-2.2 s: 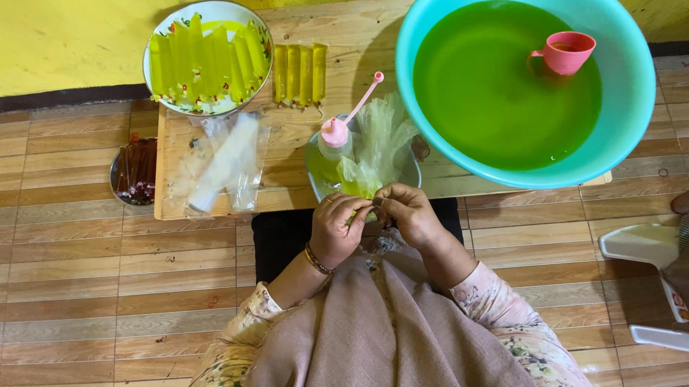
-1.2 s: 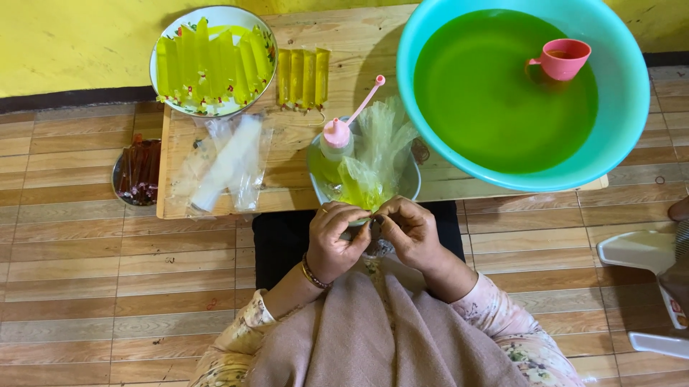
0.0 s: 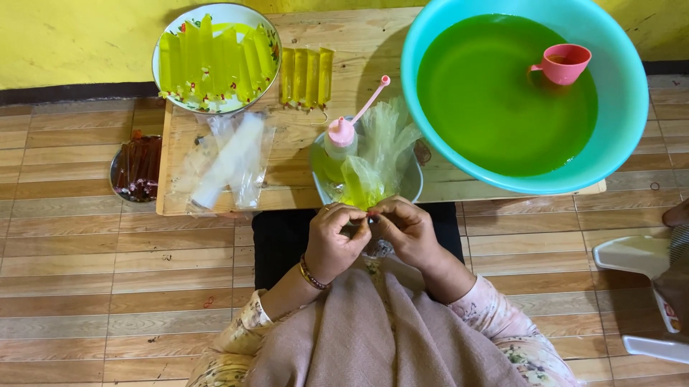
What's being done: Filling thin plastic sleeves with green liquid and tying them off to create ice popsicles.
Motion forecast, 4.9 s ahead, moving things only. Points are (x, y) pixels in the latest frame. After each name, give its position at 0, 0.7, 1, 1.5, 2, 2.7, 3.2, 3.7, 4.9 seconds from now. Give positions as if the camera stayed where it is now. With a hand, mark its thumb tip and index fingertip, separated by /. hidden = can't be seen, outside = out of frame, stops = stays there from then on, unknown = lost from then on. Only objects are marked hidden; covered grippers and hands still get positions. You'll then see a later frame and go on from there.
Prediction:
left hand: (364, 219)/(366, 216) (365, 224)/(366, 224) (354, 216)/(361, 211) (366, 218)/(371, 214) (364, 214)/(368, 202) (365, 217)/(367, 213) (352, 219)/(355, 215) (360, 220)/(366, 218) (355, 225)/(354, 224)
right hand: (372, 220)/(369, 215) (376, 215)/(371, 214) (384, 210)/(379, 211) (377, 214)/(374, 218) (375, 216)/(370, 222) (376, 223)/(371, 232) (390, 213)/(385, 219) (370, 218)/(368, 213) (381, 236)/(375, 239)

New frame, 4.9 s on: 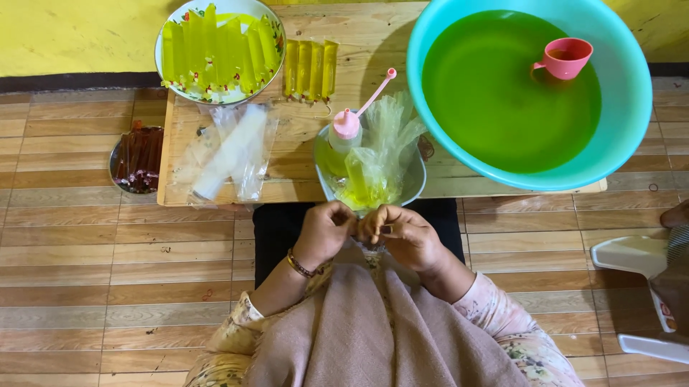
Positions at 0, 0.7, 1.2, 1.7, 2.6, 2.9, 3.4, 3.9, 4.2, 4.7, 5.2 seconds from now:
plastic sleeve filled with green liquid: (361, 176) (360, 186) (364, 194) (361, 190) (353, 194) (362, 197) (364, 196) (362, 194) (361, 193) (368, 197) (358, 194)
left hand: (357, 221)/(355, 220) (347, 183)/(351, 175) (365, 183)/(368, 182) (349, 167)/(352, 178) (310, 162)/(316, 174) (314, 169)/(317, 182) (318, 171)/(322, 195) (315, 168)/(324, 188) (313, 162)/(319, 181) (332, 166)/(333, 187) (316, 164)/(324, 178)
right hand: (383, 232)/(377, 235) (357, 163)/(365, 135) (375, 179)/(366, 177) (348, 221)/(369, 165) (380, 232)/(384, 212) (414, 198)/(393, 198) (424, 192)/(405, 190) (402, 209)/(402, 194) (404, 211)/(405, 180) (412, 194)/(391, 193) (389, 217)/(386, 208)

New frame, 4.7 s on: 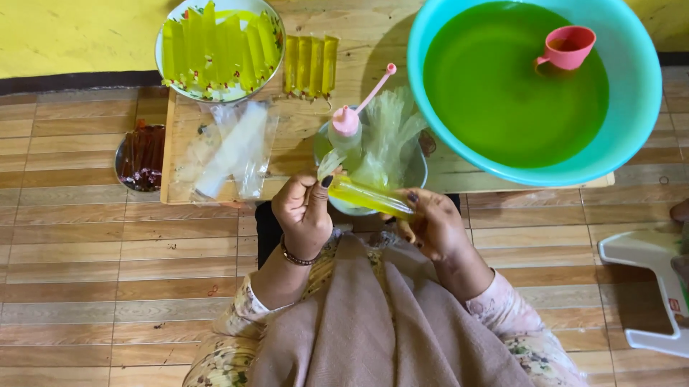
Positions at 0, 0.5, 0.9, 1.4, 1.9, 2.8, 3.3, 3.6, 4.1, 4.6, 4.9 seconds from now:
left hand: (331, 168)/(333, 189) (316, 166)/(324, 180) (332, 165)/(337, 180) (362, 183)/(367, 186) (367, 181)/(368, 182) (371, 192)/(376, 189) (381, 197)/(378, 191) (377, 196)/(377, 192) (374, 195)/(376, 186) (369, 189)/(374, 186) (359, 184)/(365, 184)
right hand: (413, 194)/(392, 194) (390, 218)/(386, 209) (406, 186)/(395, 190) (375, 185)/(368, 181) (372, 193)/(371, 193) (379, 190)/(372, 186) (377, 187)/(366, 183) (379, 193)/(377, 190) (379, 200)/(384, 187) (378, 189)/(385, 181) (378, 200)/(383, 185)

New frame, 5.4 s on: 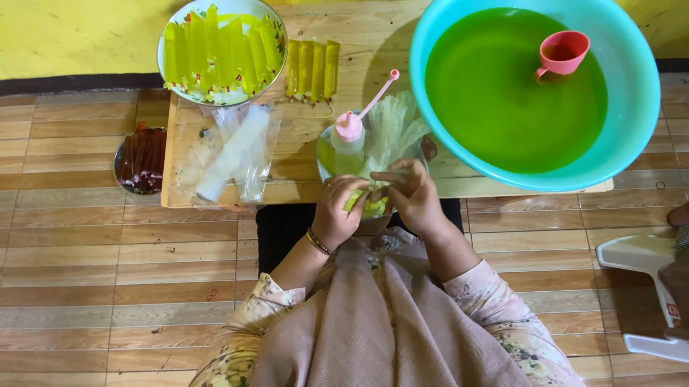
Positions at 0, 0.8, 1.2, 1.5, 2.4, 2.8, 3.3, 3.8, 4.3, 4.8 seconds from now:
left hand: (368, 192)/(370, 183) (369, 196)/(369, 193) (365, 194)/(373, 182) (371, 192)/(367, 185) (367, 197)/(363, 197) (371, 200)/(370, 196) (376, 197)/(375, 184) (360, 195)/(362, 194) (365, 201)/(371, 204) (368, 198)/(369, 200)
right hand: (390, 191)/(393, 168) (378, 198)/(378, 168) (380, 194)/(381, 156) (376, 199)/(382, 157) (431, 173)/(435, 152) (377, 202)/(382, 177) (378, 199)/(379, 178) (374, 210)/(383, 204) (397, 192)/(402, 157) (378, 203)/(382, 172)

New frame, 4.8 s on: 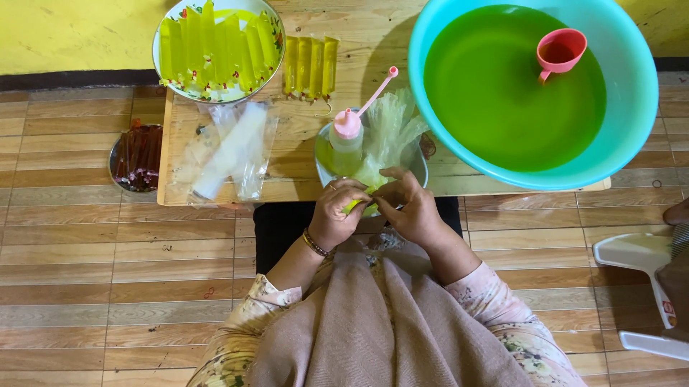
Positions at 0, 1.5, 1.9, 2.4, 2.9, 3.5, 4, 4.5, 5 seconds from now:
right hand: (378, 203)/(383, 172) (372, 200)/(376, 187) (377, 198)/(381, 183) (379, 193)/(374, 188) (408, 181)/(408, 155) (377, 202)/(383, 160) (377, 199)/(374, 168) (379, 198)/(376, 179) (394, 188)/(400, 146)

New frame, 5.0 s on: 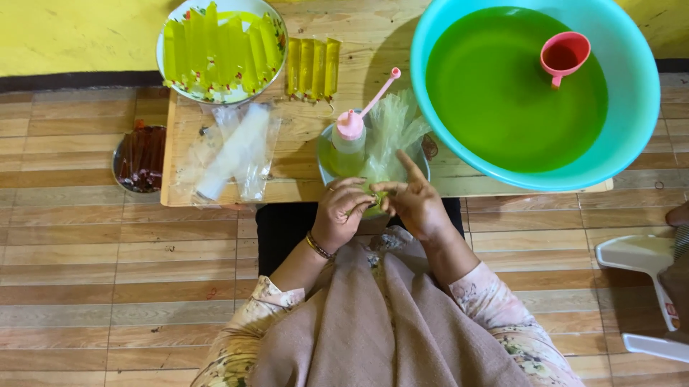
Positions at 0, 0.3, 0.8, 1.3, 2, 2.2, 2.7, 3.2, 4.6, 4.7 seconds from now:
left hand: (372, 201)/(374, 201) (371, 204)/(367, 205) (370, 200)/(371, 199) (365, 193)/(367, 193) (370, 201)/(364, 199) (369, 201)/(365, 199) (375, 200)/(375, 193) (362, 190)/(364, 192) (372, 195)/(369, 194) (365, 189)/(365, 190)
right hand: (395, 190)/(401, 148) (377, 209)/(393, 152) (383, 201)/(378, 164) (386, 209)/(386, 187) (383, 204)/(394, 149) (380, 205)/(385, 159) (383, 201)/(378, 166) (390, 211)/(390, 180) (383, 205)/(377, 179) (386, 214)/(381, 179)

